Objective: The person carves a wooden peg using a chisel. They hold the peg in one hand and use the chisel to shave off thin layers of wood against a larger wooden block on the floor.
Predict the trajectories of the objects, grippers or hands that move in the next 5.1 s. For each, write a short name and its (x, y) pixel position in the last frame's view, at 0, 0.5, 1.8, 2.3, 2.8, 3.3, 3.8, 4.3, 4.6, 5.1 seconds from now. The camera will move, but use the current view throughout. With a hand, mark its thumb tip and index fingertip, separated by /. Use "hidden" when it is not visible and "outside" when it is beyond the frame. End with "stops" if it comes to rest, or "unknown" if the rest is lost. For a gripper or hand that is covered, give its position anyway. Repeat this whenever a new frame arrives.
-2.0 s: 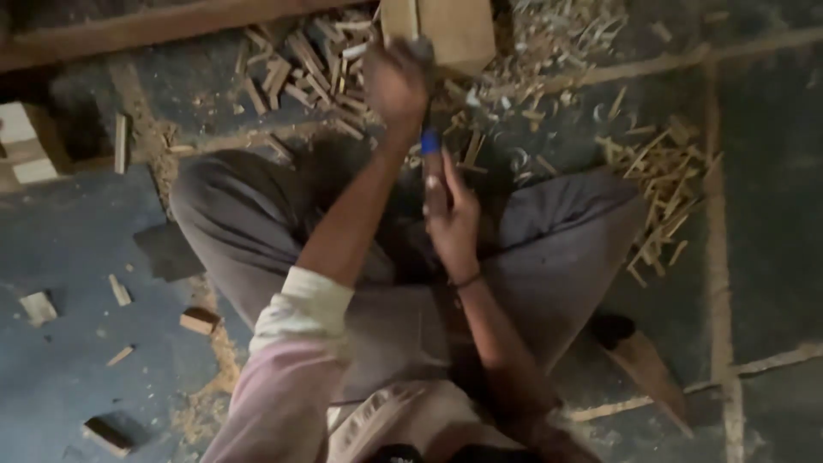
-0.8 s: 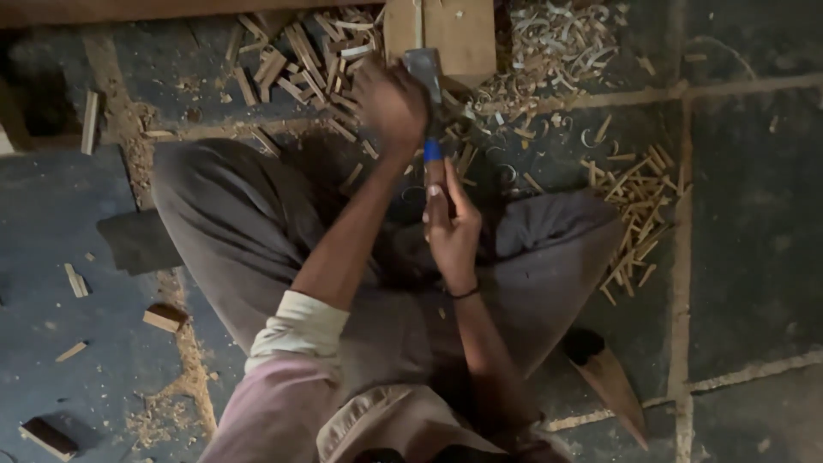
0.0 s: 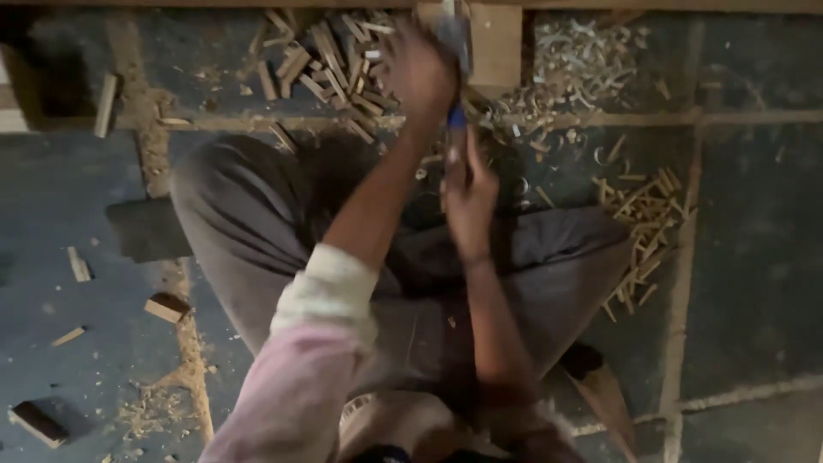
chisel with blue collar and wooden handle: (457, 118) (459, 155) (524, 141) (485, 157) (523, 158) (497, 151) (537, 155) (522, 148) (511, 150) (487, 174)
thin pale wooden peg: (449, 9) (449, 9) hidden (533, 149) (589, 279) (604, 278) (533, 158) (461, 22) (458, 25) (474, 6)
left hand: (430, 33)/(401, 14) (431, 64)/(392, 47) (481, 39)/(455, 10) (511, 174)/(522, 152) (577, 286)/(596, 274) (588, 277)/(598, 259) (521, 157)/(519, 145) (451, 15)/(436, 32) (457, 5)/(437, 1) (474, 5)/outside
right hand: (453, 154)/(466, 124) (462, 199)/(476, 167) (521, 181)/(531, 153) (481, 196)/(497, 164) (509, 197)/(529, 173) (489, 193)/(491, 176) (528, 192)/(541, 169) (519, 185)/(529, 160) (512, 190)/(517, 162) (486, 207)/(500, 182)

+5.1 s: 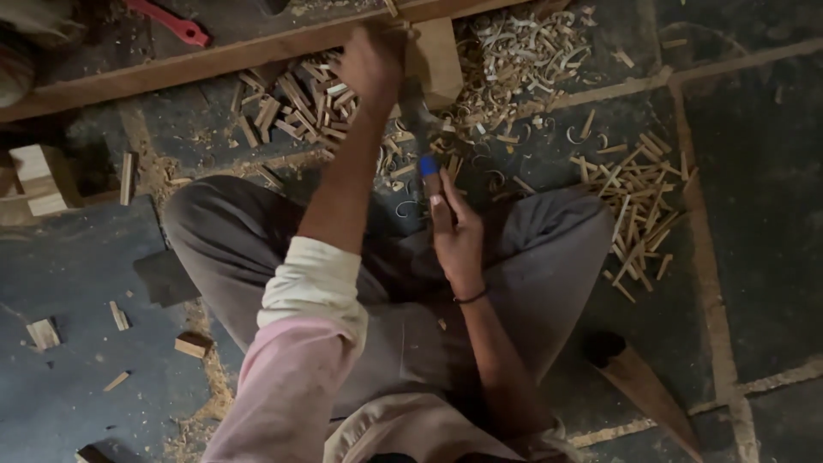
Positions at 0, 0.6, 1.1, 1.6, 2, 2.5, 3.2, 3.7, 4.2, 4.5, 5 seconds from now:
chisel with blue collar and wooden handle: (428, 165) (427, 139) (424, 160) (477, 144) (429, 146) (415, 141) (407, 145) (407, 142) (415, 127) stops
thin pale wooden peg: (409, 36) (413, 56) (417, 72) (403, 85) (411, 96) (420, 108) hidden hidden hidden hidden hidden
left hand: (409, 35)/(381, 30) (400, 67)/(360, 68) (392, 116)/(386, 117) (409, 80)/(403, 77) (400, 65)/(391, 47) (482, 95)/(484, 79) (655, 220)/(682, 196) (629, 249)/(646, 224) (311, 124)/(297, 122) (283, 82)/(251, 61) (312, 103)/(302, 102)
right hand: (434, 194)/(444, 169) (428, 162)/(436, 135) (429, 187)/(435, 159) (483, 182)/(494, 152) (437, 188)/(450, 159) (409, 197)/(415, 197) (409, 193)/(425, 151) (412, 177)/(421, 143) (424, 162)/(430, 135) (427, 159)/(431, 137) (421, 157)/(425, 139)

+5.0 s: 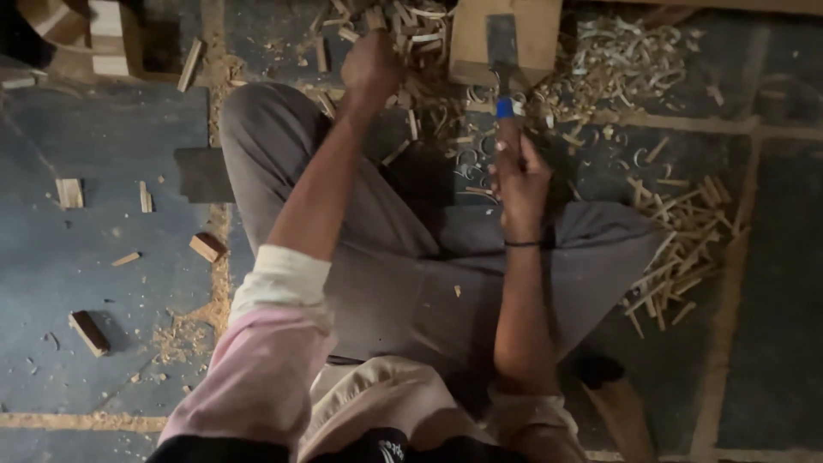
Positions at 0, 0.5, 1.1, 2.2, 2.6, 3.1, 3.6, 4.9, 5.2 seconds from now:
chisel with blue collar and wooden handle: (505, 108) (507, 111) (506, 115) (503, 113) (501, 115) (541, 120) (524, 119) (485, 106) (498, 92)
rough brown wooden peg: (375, 21) (404, 52) (448, 89) (468, 86) (486, 82) (489, 45) (491, 21) hidden hidden
left hand: (397, 60)/(386, 56) (411, 65)/(403, 58) (438, 69)/(444, 66) (464, 97)/(471, 91) (482, 88)/(484, 86) (473, 22)/(462, 32) (486, 5)/(475, 14) (474, 35)/(451, 33) unknown
right hand: (500, 143)/(506, 128) (504, 146)/(503, 135) (503, 151)/(503, 137) (499, 151)/(506, 135) (500, 153)/(505, 136) (536, 155)/(536, 143) (522, 155)/(533, 138) (477, 128)/(495, 107) (493, 131)/(511, 109)

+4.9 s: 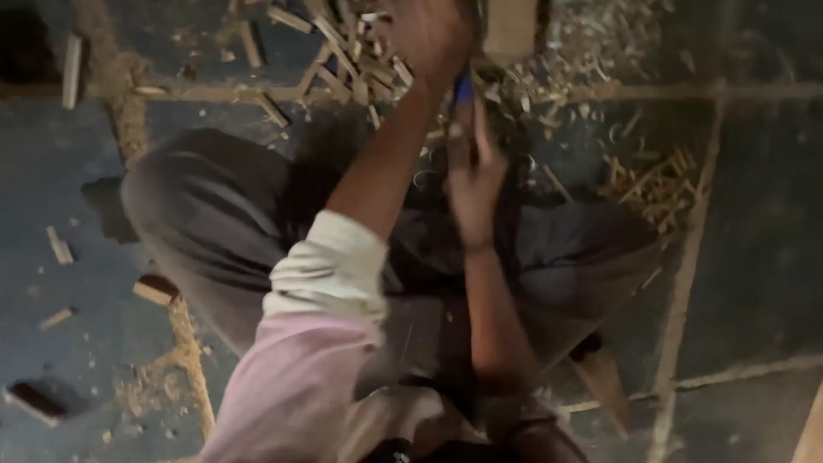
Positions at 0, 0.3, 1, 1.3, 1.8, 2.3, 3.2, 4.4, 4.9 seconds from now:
chisel with blue collar and wooden handle: (463, 90) (485, 87) (519, 131) (510, 136) (486, 136) (484, 126) (469, 26) (484, 144) (462, 117)
right hand: (461, 131)/(479, 98) (482, 141)/(500, 103) (510, 173)/(528, 141) (503, 178)/(519, 144) (485, 177)/(499, 140) (485, 172)/(498, 130) (473, 83)/(491, 43) (487, 185)/(497, 147) (466, 163)/(478, 128)

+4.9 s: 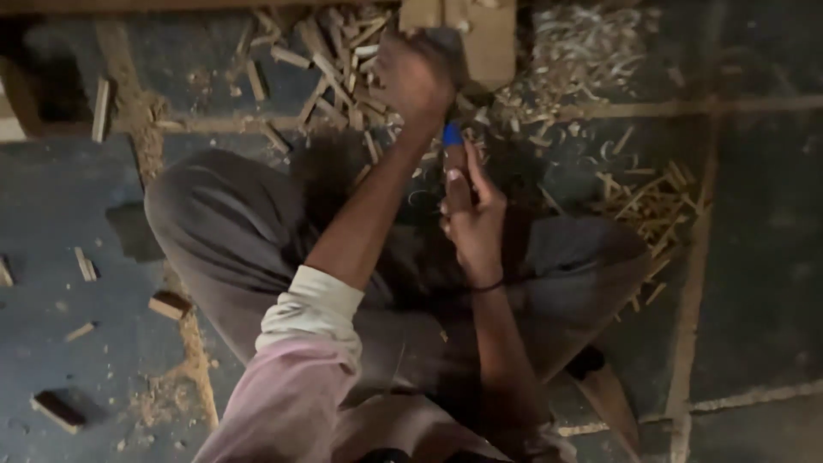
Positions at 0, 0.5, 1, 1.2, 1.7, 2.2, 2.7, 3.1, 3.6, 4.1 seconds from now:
chisel with blue collar and wooden handle: (453, 135) (459, 79) (495, 143) (484, 148) (546, 140) (501, 141) (491, 148) (474, 151) (477, 146) (465, 118)
rough brown wooden peg: (440, 14) hidden hidden hidden (441, 66) (426, 19) outside outside (458, 3) hidden
left hand: (420, 39)/(398, 41) (410, 8)/outside (444, 2)/(424, 3) (436, 10)/(430, 4) (438, 69)/(437, 54) (433, 19)/(423, 17) (419, 12)/(396, 2) outside outside (435, 13)/(399, 8)
right hand: (453, 176)/(466, 144) (462, 131)/(477, 94) (491, 186)/(508, 153) (478, 187)/(499, 152) (527, 172)/(553, 144) (494, 182)/(510, 153) (489, 187)/(502, 154) (478, 188)/(489, 156) (479, 184)/(487, 150) (469, 149)/(480, 112)

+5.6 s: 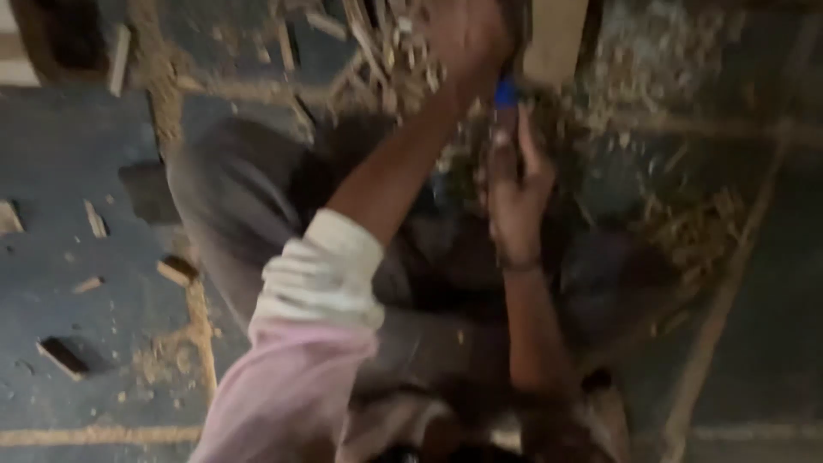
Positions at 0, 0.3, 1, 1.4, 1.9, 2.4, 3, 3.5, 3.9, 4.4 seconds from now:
chisel with blue collar and wooden handle: (505, 94) (527, 105) (531, 161) (520, 163) (511, 161) (494, 140) (499, 105) (499, 156) (484, 143) (497, 88)
right hand: (499, 135)/(516, 97) (519, 155)/(540, 116) (524, 207)/(542, 174) (518, 206)/(531, 173) (511, 206)/(525, 168) (493, 193)/(509, 155) (503, 157)/(517, 120) (492, 211)/(515, 171) (482, 198)/(499, 156) (482, 138)/(500, 95)

